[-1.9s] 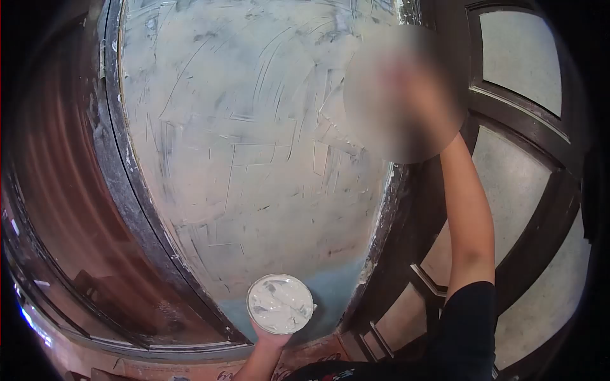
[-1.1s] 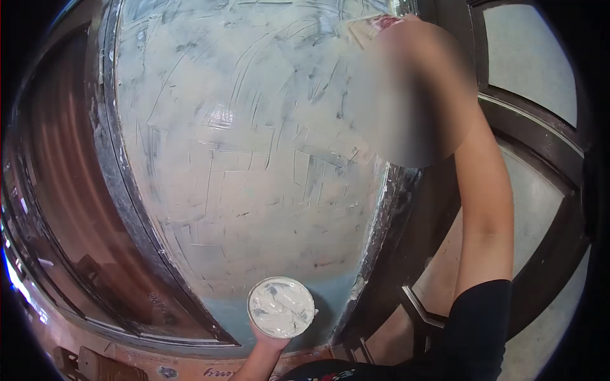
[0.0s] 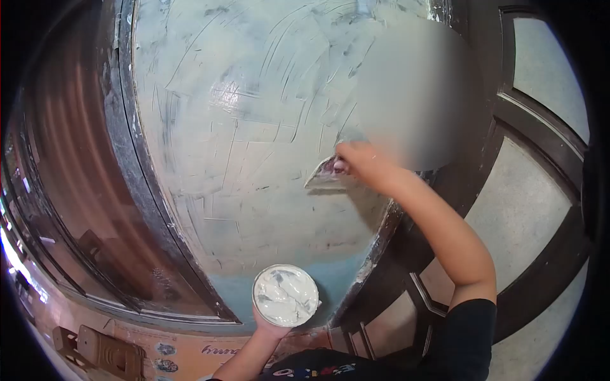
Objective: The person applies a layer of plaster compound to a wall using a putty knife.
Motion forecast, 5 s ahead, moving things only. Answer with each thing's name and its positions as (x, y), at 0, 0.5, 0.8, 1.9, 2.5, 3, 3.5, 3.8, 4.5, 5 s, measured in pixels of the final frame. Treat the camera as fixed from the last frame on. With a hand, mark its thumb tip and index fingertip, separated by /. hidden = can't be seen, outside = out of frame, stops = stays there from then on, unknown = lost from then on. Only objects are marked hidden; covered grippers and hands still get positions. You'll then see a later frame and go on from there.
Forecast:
round tub of white plaster: (285, 295) (282, 294) (287, 296) (276, 295) (285, 294) (287, 295) (290, 296) (287, 296) (266, 285) (253, 291)
red putty knife: (328, 174) (321, 216) (284, 283) (362, 182) (356, 165) (365, 146) (367, 128) (369, 120) (318, 238) (295, 258)
left hand: (260, 286)/(284, 273) (258, 284)/(283, 270) (264, 283)/(284, 269) (246, 287)/(271, 269) (255, 286)/(281, 268) (258, 286)/(284, 269) (262, 286)/(288, 270) (258, 287)/(287, 271) (235, 276)/(265, 257) (222, 283)/(250, 263)
right hand: (353, 151)/(353, 140) (343, 197)/(349, 183) (294, 277)/(293, 264) (375, 182)/(372, 184) (372, 165)/(371, 168) (384, 147)/(381, 151) (388, 131)/(384, 133) (394, 129)/(389, 134) (337, 242)/(342, 239) (313, 266)/(318, 261)

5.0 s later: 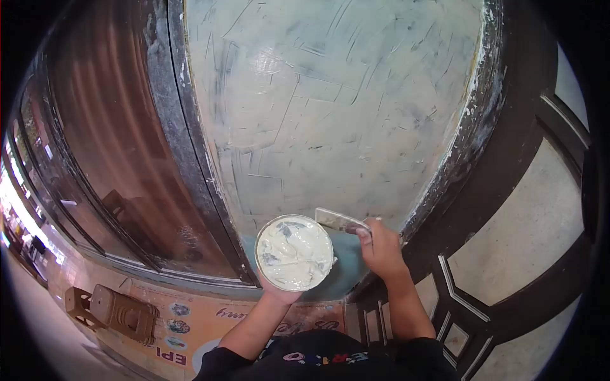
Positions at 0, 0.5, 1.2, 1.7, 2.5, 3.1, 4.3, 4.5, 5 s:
round tub of white plaster: (295, 252) (281, 257) (280, 257) (276, 256) (306, 254) hidden (320, 257) (311, 259) (290, 257)
red putty knife: (342, 222) (331, 215) (330, 226) (327, 236) (361, 219) (370, 205) (354, 221) (329, 237) (338, 235)
left hand: (262, 242)/(294, 224) (251, 244)/(282, 229) (253, 243)/(282, 232) (251, 241)/(280, 229) (278, 241)/(306, 227) unknown
right hand: (359, 231)/(364, 227) (348, 228)/(352, 224) (342, 240)/(344, 237) (341, 244)/(345, 240) (379, 221)/(383, 204) (384, 218)/(387, 209) (367, 236)/(366, 230) (354, 248)/(353, 239) (359, 231)/(354, 217)

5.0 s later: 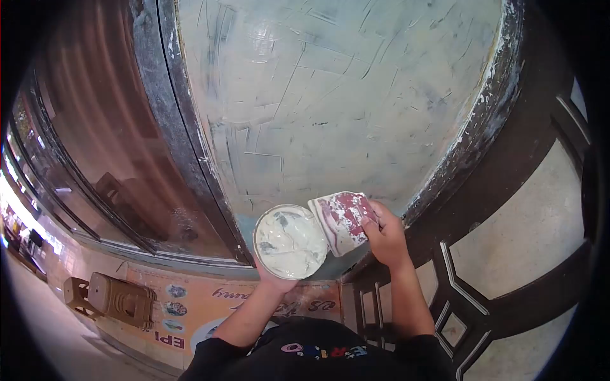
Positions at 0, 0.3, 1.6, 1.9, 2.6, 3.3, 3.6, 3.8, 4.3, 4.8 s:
round tub of white plaster: (290, 242) (298, 245) (278, 245) (270, 242) (268, 249) (292, 253) (309, 246) (312, 243) (311, 231) (323, 216)
red putty knife: (342, 220) (300, 207) (302, 238) (295, 250) (271, 250) (289, 240) (306, 233) (317, 238) (354, 220) (373, 191)
left hand: (258, 232)/(288, 215) (268, 223)/(301, 211) (248, 235)/(272, 222) (238, 238)/(261, 221) (235, 243)/(265, 224) (261, 240)/(292, 224) (277, 235)/(306, 219) (284, 234)/(309, 218) (284, 227)/(309, 201) (289, 211)/(319, 188)
right hand: (365, 217)/(360, 201) (330, 209)/(323, 192) (307, 242)/(304, 235) (303, 274)/(295, 257) (283, 249)/(278, 243) (301, 241)/(292, 223) (319, 237)/(312, 219) (332, 237)/(325, 224) (369, 238)/(366, 233) (392, 205)/(397, 201)

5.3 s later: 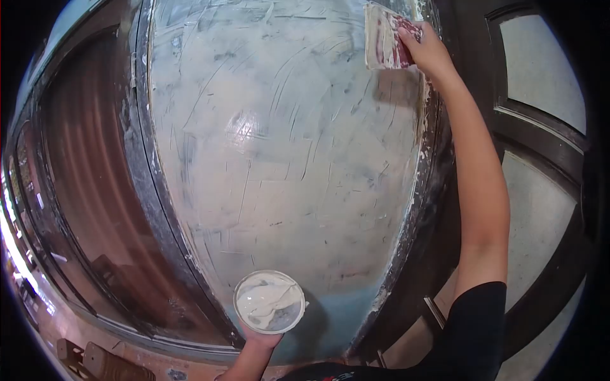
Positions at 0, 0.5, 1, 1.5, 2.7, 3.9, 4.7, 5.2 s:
round tub of white plaster: (277, 299) (265, 299) (273, 304) (267, 311) (260, 323) (264, 314) (241, 316) (242, 318)
red putty knife: (390, 38) (387, 18) (381, 25) (421, 18) (385, 40) (279, 24) outside (268, 27)
right hand: (398, 28)/(408, 28) (394, 8)/(409, 8) (396, 16)/(408, 19) (434, 12)/(442, 8) (389, 23)/(402, 24) outside outside (286, 43)/(280, 41)

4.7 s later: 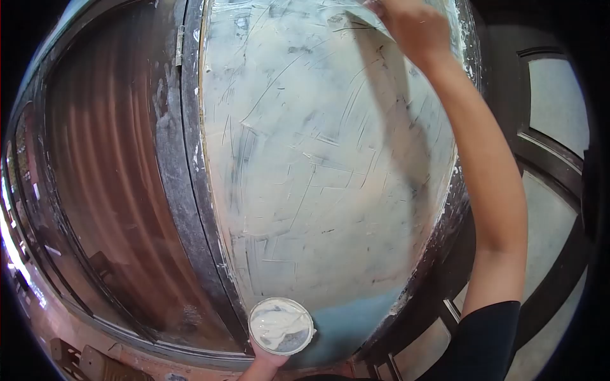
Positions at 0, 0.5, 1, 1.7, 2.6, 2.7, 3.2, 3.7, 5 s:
round tub of white plaster: (281, 327) (279, 328) (277, 330) (274, 332) (335, 335) (338, 333) (343, 320) (332, 308) (299, 309)
red putty knife: (363, 6) (349, 32) (341, 21) (355, 29) (335, 320) (341, 317) (357, 298) (371, 278) (419, 32)
right hand: (380, 11)/(384, 4) (366, 52)/(361, 48) (364, 39)/(350, 24) (373, 53)/(359, 38) (342, 320)/(336, 309) (347, 317)/(341, 306) (367, 296)/(362, 286) (384, 277)/(382, 271) (423, 21)/(427, 15)

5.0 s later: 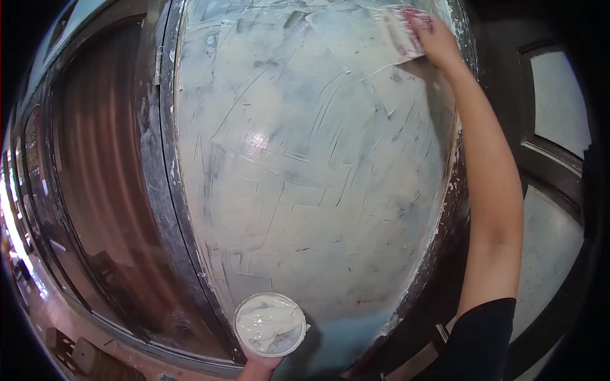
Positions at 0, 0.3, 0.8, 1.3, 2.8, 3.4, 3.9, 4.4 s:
round tub of white plaster: (270, 325) (272, 322) (288, 330) (305, 337) (329, 346) (299, 341) (287, 336) (308, 331)
red putty knife: (405, 33) (367, 48) (404, 88) (416, 109) (422, 179) (307, 325) (327, 321) (336, 327)
right hand: (407, 20)/(414, 14) (389, 30)/(398, 24) (423, 72)/(432, 68) (428, 94)/(435, 85) (441, 164)/(439, 155) (320, 317)/(315, 313) (349, 317)/(339, 302) (349, 326)/(343, 313)

